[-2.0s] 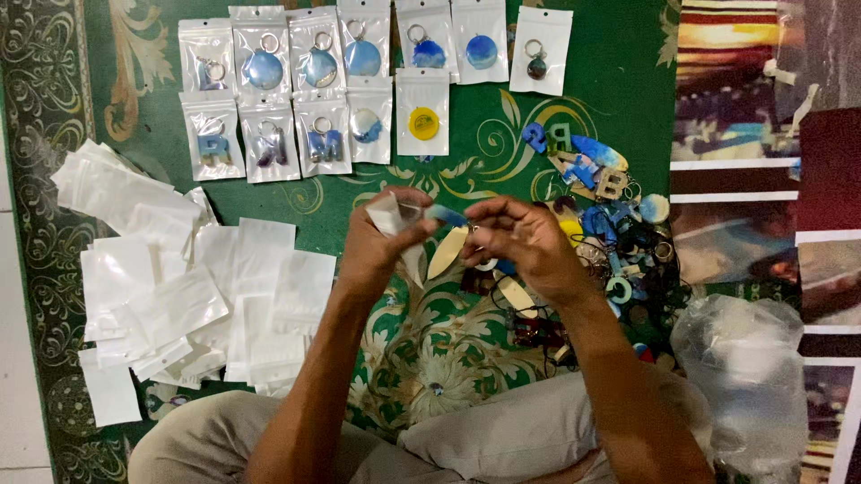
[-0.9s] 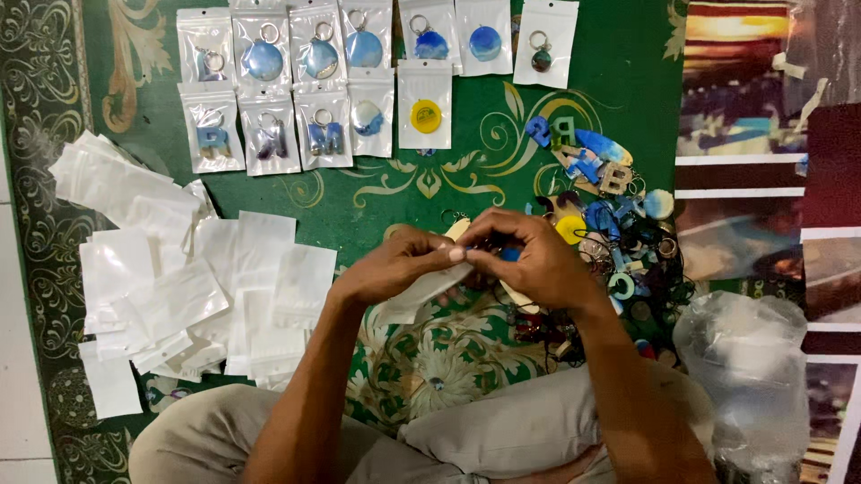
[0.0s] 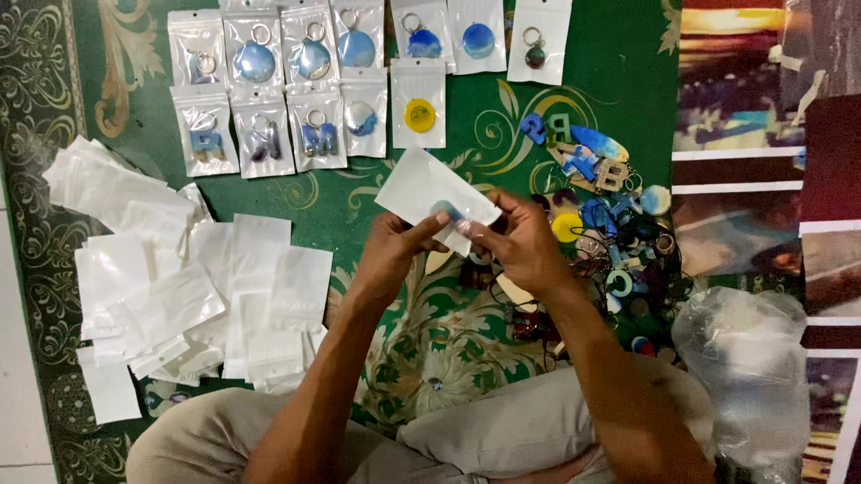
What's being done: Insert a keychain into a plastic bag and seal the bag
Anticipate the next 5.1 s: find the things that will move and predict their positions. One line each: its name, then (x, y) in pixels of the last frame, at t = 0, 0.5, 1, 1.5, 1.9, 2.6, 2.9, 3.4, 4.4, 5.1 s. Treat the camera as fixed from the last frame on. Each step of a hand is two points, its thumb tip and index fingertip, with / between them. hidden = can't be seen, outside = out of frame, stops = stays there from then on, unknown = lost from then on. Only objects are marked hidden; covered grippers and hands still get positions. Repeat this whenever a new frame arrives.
white zip bag with clear front: (436, 199) (438, 200) (422, 187) (424, 193) (436, 201) (443, 207) (438, 203) (449, 198) (454, 248) (454, 234)
blue letter J keychain: (448, 214) (448, 201) (433, 187) (436, 193) (442, 201) (431, 199) (426, 195) (434, 192) (441, 261) (453, 247)
left hand: (444, 221)/(445, 220) (442, 210)/(446, 228) (438, 198)/(438, 208) (450, 207)/(444, 198) (463, 219)/(455, 209) (457, 209)/(460, 212) (458, 206)/(460, 214) (422, 196)/(428, 188) (458, 229)/(456, 237) (439, 211)/(445, 218)
right hand: (458, 226)/(471, 222) (457, 215)/(461, 223) (468, 218)/(474, 205) (472, 210)/(481, 204) (461, 212)/(473, 212) (452, 212)/(468, 220) (457, 209)/(470, 214) (475, 208)/(488, 208) (488, 212)/(479, 216) (469, 206)/(481, 225)

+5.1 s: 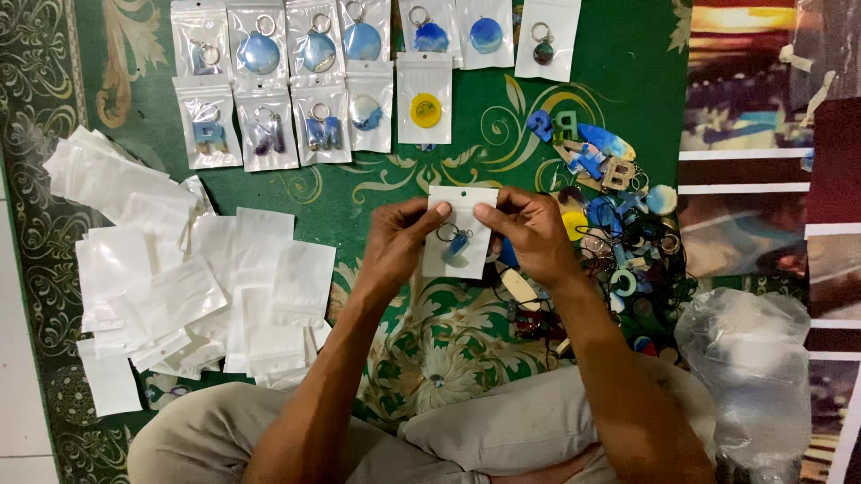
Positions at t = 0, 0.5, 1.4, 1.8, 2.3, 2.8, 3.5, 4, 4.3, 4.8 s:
white zip bag with clear front: (459, 233) (457, 242) (498, 159) (484, 113) (472, 119) stops
blue letter J keychain: (457, 246) (458, 254) (492, 172) (481, 124) (468, 131) stops
white zip bag with clear front: (303, 282) (303, 282) (303, 282) (303, 282) (303, 282) (306, 272) (435, 283) (423, 262) (438, 222) (452, 209)
left hand: (444, 209)/(450, 217) (462, 221)/(459, 216) (368, 173)/(362, 166) (309, 245)/(271, 220) (290, 264)/(269, 238) (313, 257)/(286, 232) (411, 243)/(417, 240) (444, 238)/(412, 206) (465, 251)/(433, 228) (435, 238)/(441, 232)
right hand: (475, 205)/(486, 224) (460, 212)/(482, 233) (512, 170)/(511, 173) (498, 111)/(503, 112) (325, 277)/(332, 241) (331, 272)/(342, 264) (492, 245)/(506, 214) (454, 251)/(455, 247) (459, 235)/(464, 238) (436, 252)/(452, 259)

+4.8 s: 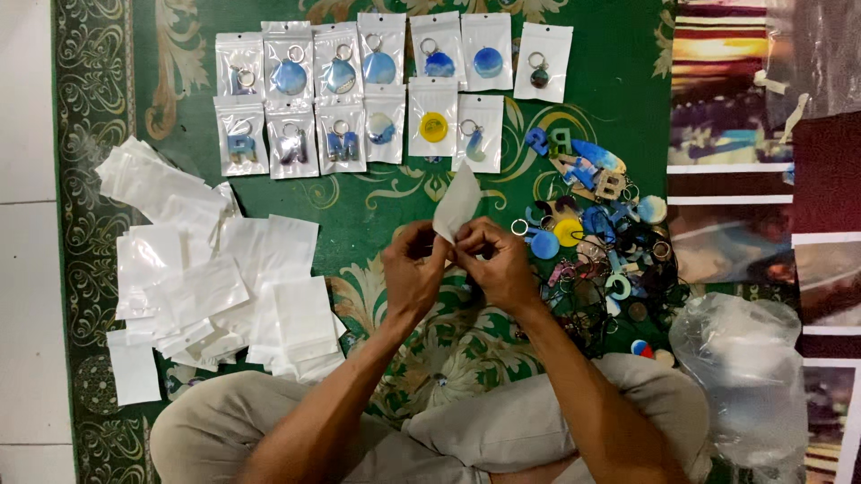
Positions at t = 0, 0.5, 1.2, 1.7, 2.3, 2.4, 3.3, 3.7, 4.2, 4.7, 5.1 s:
white zip bag with clear front: (457, 204) (463, 201) (435, 228) (462, 250) (461, 256) (459, 253) (412, 244) (414, 245) (408, 237) (409, 234) (395, 259)
blue and wood surfboard keychain: (455, 241) (455, 241) (455, 241) (455, 241) (455, 241) (455, 241) (455, 241) (455, 241) (455, 241) (451, 229) (452, 224)
left hand: (442, 234)/(447, 229) (445, 239)/(451, 234) (465, 259)/(477, 210) (476, 280)/(480, 228) (469, 285)/(477, 230) (463, 278)/(468, 225) (471, 271)/(478, 254) (450, 245)/(442, 225) (433, 242)/(423, 225) (434, 239)/(437, 221) (430, 221)/(433, 225)
right hand: (443, 247)/(457, 254) (458, 243)/(462, 244) (477, 239)/(467, 227) (456, 263)/(455, 244) (453, 253)/(477, 253) (455, 251)/(473, 241) (467, 281)/(474, 289) (467, 247)/(454, 237) (473, 250)/(465, 223) (472, 231)/(471, 231) (477, 227)/(474, 237)

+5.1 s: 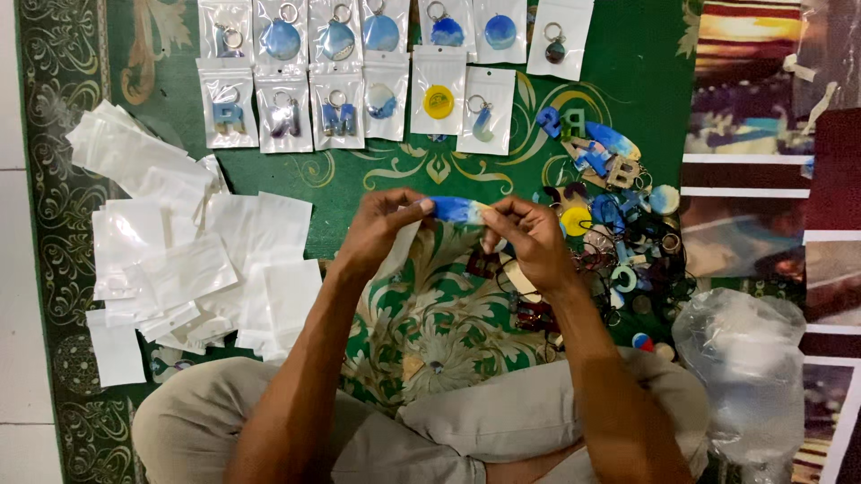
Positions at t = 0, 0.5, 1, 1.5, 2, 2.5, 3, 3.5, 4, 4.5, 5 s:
white zip bag with clear front: (398, 249) (414, 251) (407, 258) (434, 243) (469, 267) (467, 263) (455, 254) (427, 223) (411, 210) (404, 230) (454, 203)
blue and wood surfboard keychain: (457, 210) (479, 225) (478, 215) (486, 217) (489, 234) (489, 229) (488, 228) (470, 207) (465, 200) (462, 230) (456, 208)
left hand: (434, 205)/(437, 210) (452, 221)/(455, 226) (442, 217)/(450, 220) (464, 253)/(462, 243) (499, 284)/(489, 278) (497, 273)/(483, 275) (481, 268)/(469, 263) (456, 223)/(450, 227) (446, 214)/(415, 147) (450, 236)/(479, 182) (482, 240)/(413, 138)
right hand: (483, 214)/(480, 224) (461, 232)/(469, 232) (495, 217)/(483, 217) (508, 203)/(516, 208) (502, 197)/(500, 222) (492, 212)/(490, 217) (506, 205)/(502, 212) (512, 201)/(510, 198) (508, 204)/(510, 210) (480, 225)/(486, 231) (494, 209)/(506, 214)

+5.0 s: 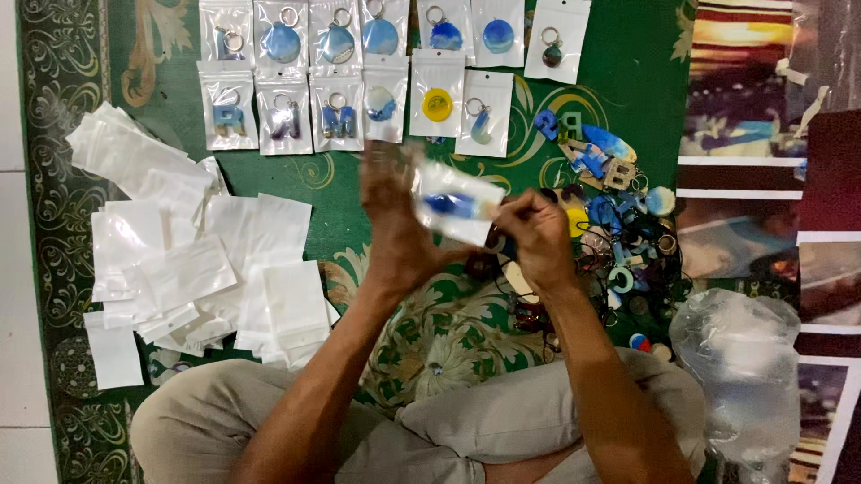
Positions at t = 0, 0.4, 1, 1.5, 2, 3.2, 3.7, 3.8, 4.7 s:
white zip bag with clear front: (455, 204) (427, 199) (421, 203) (424, 205) (434, 206) (454, 212) (450, 213) (452, 213) (448, 204)
blue and wood surfboard keychain: (457, 207) (435, 205) (422, 204) (427, 207) (432, 208) (453, 216) (445, 219) (445, 218) (443, 204)
left hand: (482, 241)/(415, 139) (455, 214)/(450, 166) (456, 192)/(457, 174) (444, 210)/(463, 167) (440, 195)/(453, 175) (439, 201)/(435, 213) (443, 201)/(438, 207) (450, 208)/(445, 207) (446, 208)/(444, 198)
right hand: (493, 211)/(505, 215) (462, 220)/(479, 202) (447, 233)/(452, 240) (452, 232)/(463, 239) (456, 226)/(466, 232) (476, 217)/(480, 216) (473, 221)/(478, 222) (473, 217)/(479, 224) (486, 204)/(488, 222)

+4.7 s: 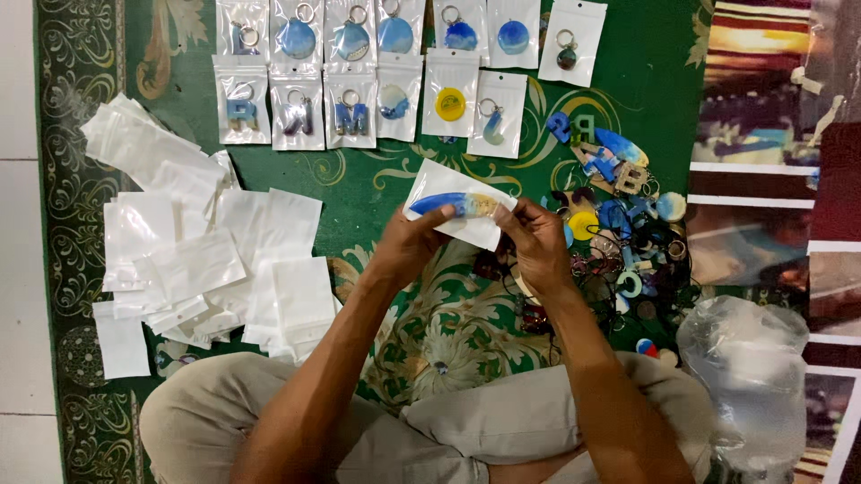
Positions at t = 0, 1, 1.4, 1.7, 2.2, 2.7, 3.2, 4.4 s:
white zip bag with clear front: (459, 204) (435, 200) (442, 201) (448, 204) (453, 211) (445, 212) (445, 210) (449, 205)
blue and wood surfboard keychain: (453, 204) (431, 204) (436, 205) (441, 208) (448, 215) (440, 214) (440, 213) (443, 205)
left hand: (457, 208)/(455, 198) (446, 189)/(445, 190) (454, 195)/(449, 197) (463, 194)/(457, 198) (476, 212)/(463, 210) (474, 211)/(457, 211) (468, 206)/(460, 205) (478, 220)/(467, 201)
right hand: (497, 205)/(498, 223) (486, 213)/(487, 209) (490, 213)/(500, 208) (480, 215)/(492, 216) (483, 212)/(497, 213) (485, 219)/(494, 208) (480, 228)/(489, 204) (478, 217)/(489, 228)

